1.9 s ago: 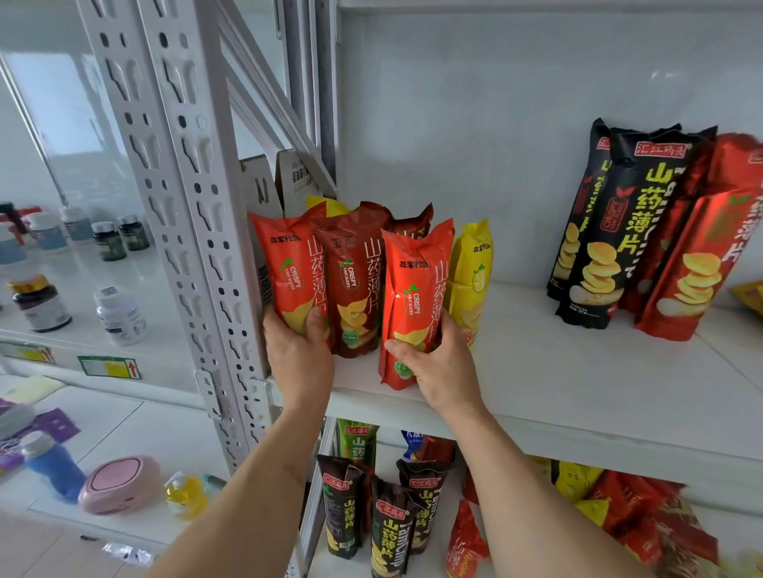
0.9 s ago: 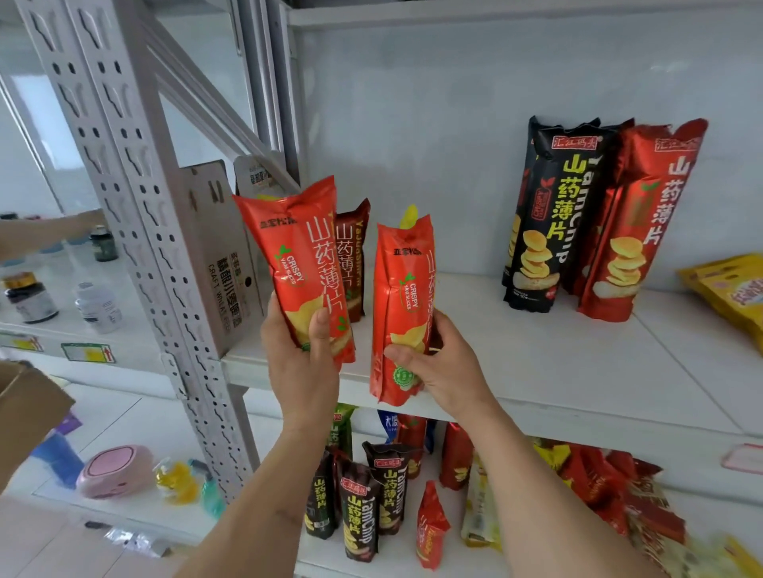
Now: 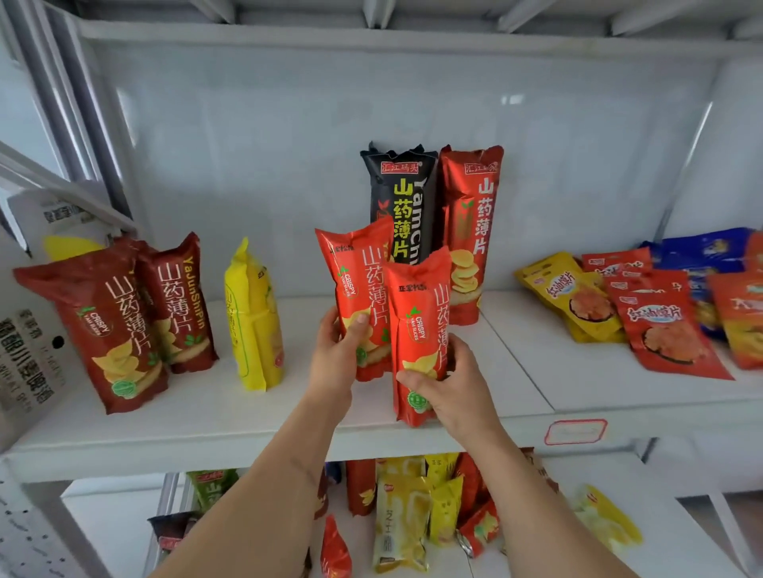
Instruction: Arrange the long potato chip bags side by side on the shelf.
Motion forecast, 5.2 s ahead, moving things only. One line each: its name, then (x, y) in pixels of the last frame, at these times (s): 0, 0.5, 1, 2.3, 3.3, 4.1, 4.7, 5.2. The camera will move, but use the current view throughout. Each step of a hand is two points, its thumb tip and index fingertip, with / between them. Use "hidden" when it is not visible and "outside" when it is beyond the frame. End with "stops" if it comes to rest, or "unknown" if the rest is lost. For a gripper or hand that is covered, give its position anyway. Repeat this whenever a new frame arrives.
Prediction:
orange-red yam chip bag: (361, 294) (337, 270) (309, 269) (313, 249) (329, 234) (328, 252) stops
orange-red yam chip bag: (418, 334) (367, 313) (343, 303) (347, 274) (351, 262) stops
yellow yam chip bag: (254, 317) (254, 317) (254, 317) (254, 317) (254, 317) (254, 317) (254, 317) (226, 309)
left hand: (365, 313)/(349, 304) (332, 291)/(334, 289) (304, 287)/(323, 293) (348, 270)/(320, 256) (353, 269)/(334, 257) (332, 290)/(320, 286) (238, 346)/(238, 343) (143, 293)/(152, 292)
right hand: (393, 371)/(425, 333) (337, 346)/(382, 319) (307, 333)/(358, 310) (323, 318)/(361, 301) (345, 300)/(357, 304) (344, 320)/(348, 320) (281, 341)/(285, 336) (186, 308)/(234, 283)

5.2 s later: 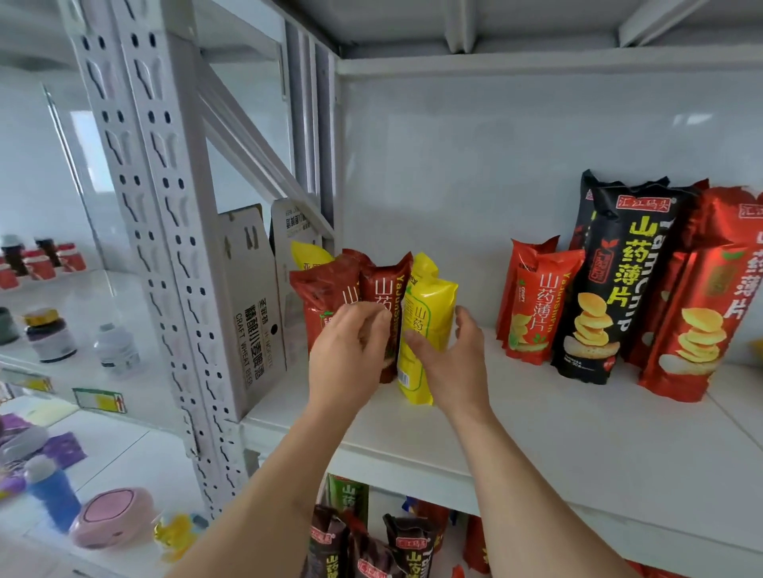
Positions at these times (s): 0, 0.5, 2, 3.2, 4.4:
yellow yam chip bag: (426, 331) (421, 329) (457, 316) (551, 355) (558, 367)
yellow yam chip bag: (310, 256) (310, 256) (373, 184) (471, 335) (473, 334)
left hand: (382, 310)/(383, 309) (297, 206)/(284, 201) (379, 149)/(374, 150) (484, 290)/(473, 288) (474, 366)/(464, 344)
right hand: (405, 328)/(442, 308) (395, 301)/(444, 300) (435, 337)/(467, 317) (500, 381)/(578, 363) (505, 410)/(568, 378)

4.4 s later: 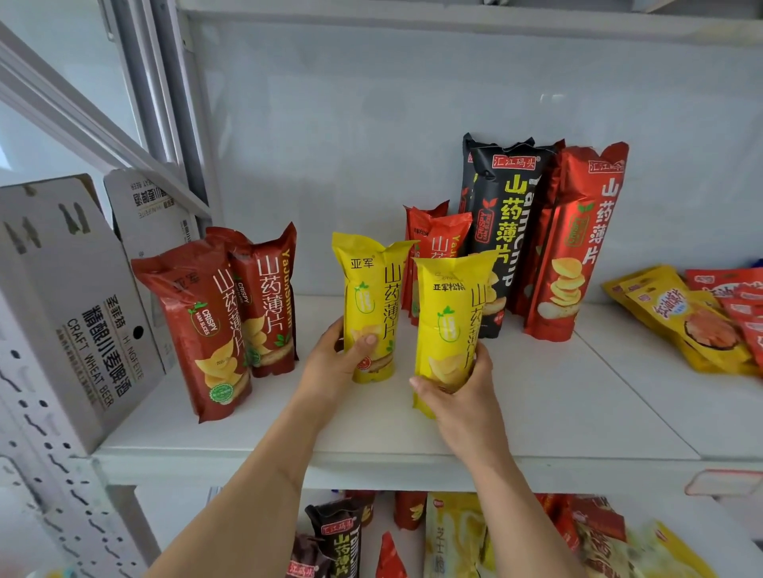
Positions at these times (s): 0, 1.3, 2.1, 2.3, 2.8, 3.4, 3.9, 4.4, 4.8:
yellow yam chip bag: (451, 328) (389, 298) (382, 266) stops
yellow yam chip bag: (371, 306) (361, 252) (357, 222) (360, 211) (360, 215) (346, 223) stops
dark red yam chip bag: (265, 299) (265, 299) (265, 299) (265, 299) (265, 299) (265, 299) (265, 299) (269, 297) (279, 290)
left hand: (375, 339)/(364, 318) (409, 313)/(362, 270) (391, 276)/(361, 254) (392, 274)/(368, 255) (394, 271)/(363, 260) (353, 322)/(345, 327) (244, 349)/(198, 315) (233, 364)/(191, 330) (213, 363)/(217, 340)
right hand: (406, 379)/(463, 337) (369, 354)/(384, 324) (364, 309)/(384, 293) (369, 307)/(389, 295) (370, 305)/(391, 300) (389, 336)/(391, 334) (294, 325)/(315, 301) (262, 320)/(276, 300) (273, 310)/(280, 298)

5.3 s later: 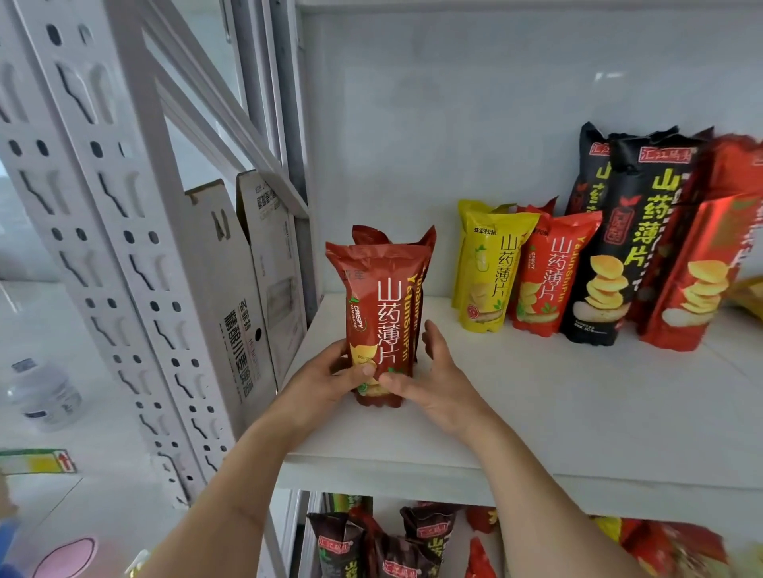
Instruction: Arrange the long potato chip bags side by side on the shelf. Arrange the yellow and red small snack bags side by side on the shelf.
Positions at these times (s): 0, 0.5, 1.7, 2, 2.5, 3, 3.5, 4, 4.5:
dark red yam chip bag: (381, 322) (394, 321) (426, 271) (421, 269) (422, 267) (421, 265) (422, 281) stops
dark red yam chip bag: (411, 280) (396, 237) (406, 213) (406, 212) (408, 209) (409, 208) (408, 219) stops
left hand: (380, 365)/(374, 339) (409, 286)/(380, 248) (441, 253)/(406, 227) (435, 253)/(400, 228) (442, 255)/(412, 229) (429, 259)/(419, 241) (430, 313)/(413, 309) (577, 376)/(572, 367) outside
right hand: (384, 383)/(410, 329) (365, 385)/(403, 329) (403, 311)/(429, 292) (401, 314)/(435, 294) (417, 312)/(440, 307) (413, 313)/(438, 310) (455, 339)/(464, 340) (641, 374)/(643, 374) outside

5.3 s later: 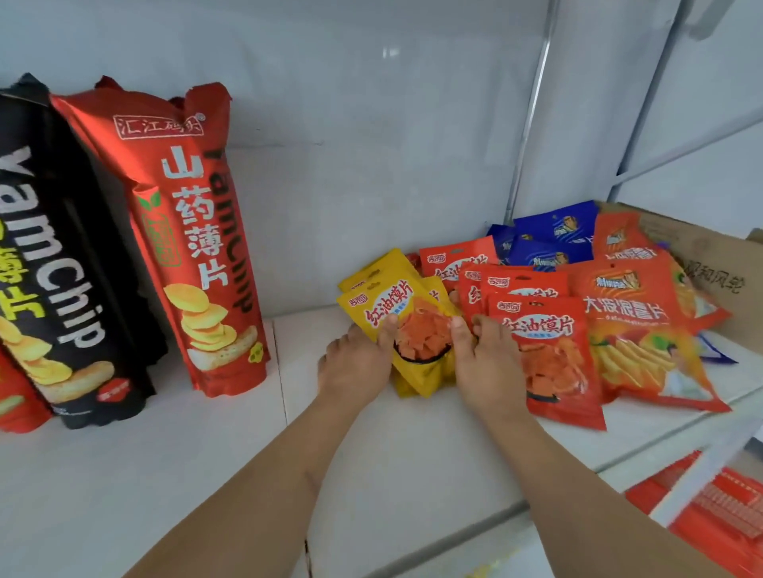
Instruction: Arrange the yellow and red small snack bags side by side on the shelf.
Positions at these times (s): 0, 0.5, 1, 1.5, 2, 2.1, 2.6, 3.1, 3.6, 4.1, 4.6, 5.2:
pair of small yellow snack packets: (407, 324) (409, 340) (409, 350) (394, 345) (373, 358) (369, 357) (345, 349) (332, 339) (325, 305) (301, 308) (302, 305) (297, 301)
small yellow snack packet: (364, 282) (364, 282) (364, 282) (364, 282) (364, 282) (384, 294) (390, 307) (395, 311) (358, 348) (342, 349) (345, 347) (335, 343)
small yellow snack packet: hidden hidden hidden (490, 252) (490, 252) (490, 252) (490, 252) (490, 252) (490, 252) (450, 282) (449, 285) (474, 303)
left hand: (388, 323)/(365, 334) (414, 305)/(380, 316) (408, 321)/(379, 341) (370, 315)/(369, 321) (356, 332)/(356, 324) (350, 334)/(349, 324) (320, 331)/(317, 319) (314, 316)/(312, 310) (318, 295)/(321, 298) (309, 315)/(312, 304) (311, 313)/(314, 302) (313, 313)/(308, 298)
right hand: (457, 319)/(474, 322) (447, 290)/(452, 294) (441, 298)/(451, 297) (437, 286)/(429, 298) (419, 275)/(408, 286) (425, 277)/(414, 282) (419, 293)/(422, 288) (426, 291)/(425, 277) (389, 322)/(394, 306) (409, 304)/(414, 287) (419, 303)/(433, 271) (437, 314)/(428, 298)

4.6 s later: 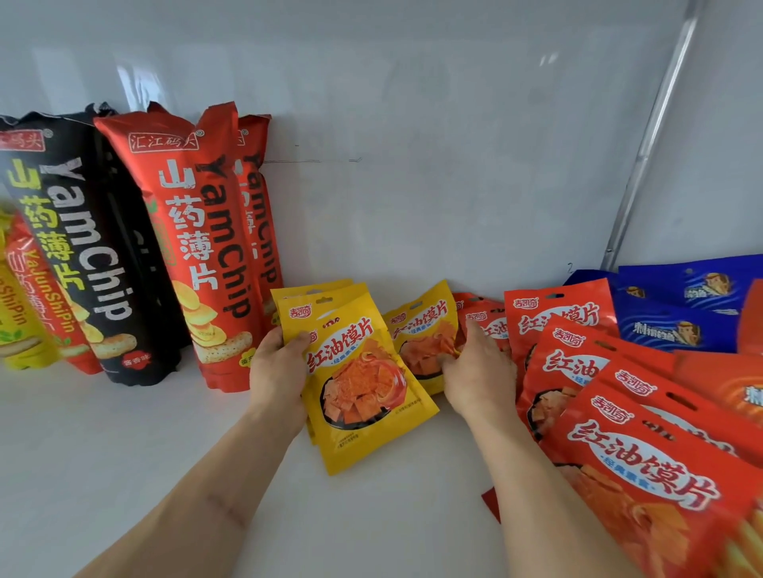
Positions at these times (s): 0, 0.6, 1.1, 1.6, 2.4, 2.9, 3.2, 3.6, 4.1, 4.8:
pair of small yellow snack packets: (305, 322) (297, 316) (309, 310) (318, 293) (322, 302) (318, 298) (318, 300) (340, 303) stops
small yellow snack packet: (356, 375) (339, 369) (340, 325) (346, 306) (329, 318) (327, 314) (330, 316) (349, 329) (336, 324) (336, 324)
small yellow snack packet: (426, 337) (409, 371) (375, 394) (371, 398) (319, 389) (314, 378) (317, 381) (330, 384) stops
bunch of small red snack packets: (632, 489) (632, 489) (632, 489) (632, 489) (632, 489) (632, 489) (632, 489) (632, 489) (605, 499) (544, 485)
left hand: (310, 332)/(315, 322) (310, 332)/(310, 317) (326, 320)/(319, 311) (330, 323)/(331, 313) (314, 317)/(308, 324) (329, 317)/(291, 301) (326, 315)/(291, 298) (345, 307)/(315, 273) (587, 431)/(534, 420) (593, 463)/(538, 414)
right hand: (442, 348)/(472, 314) (442, 368)/(435, 345) (411, 386)/(414, 364) (375, 357)/(406, 339) (340, 358)/(375, 371) (334, 352)/(371, 365) (332, 350)/(374, 362) (399, 356)/(426, 350) (713, 500)/(757, 492) (648, 417)/(651, 405)

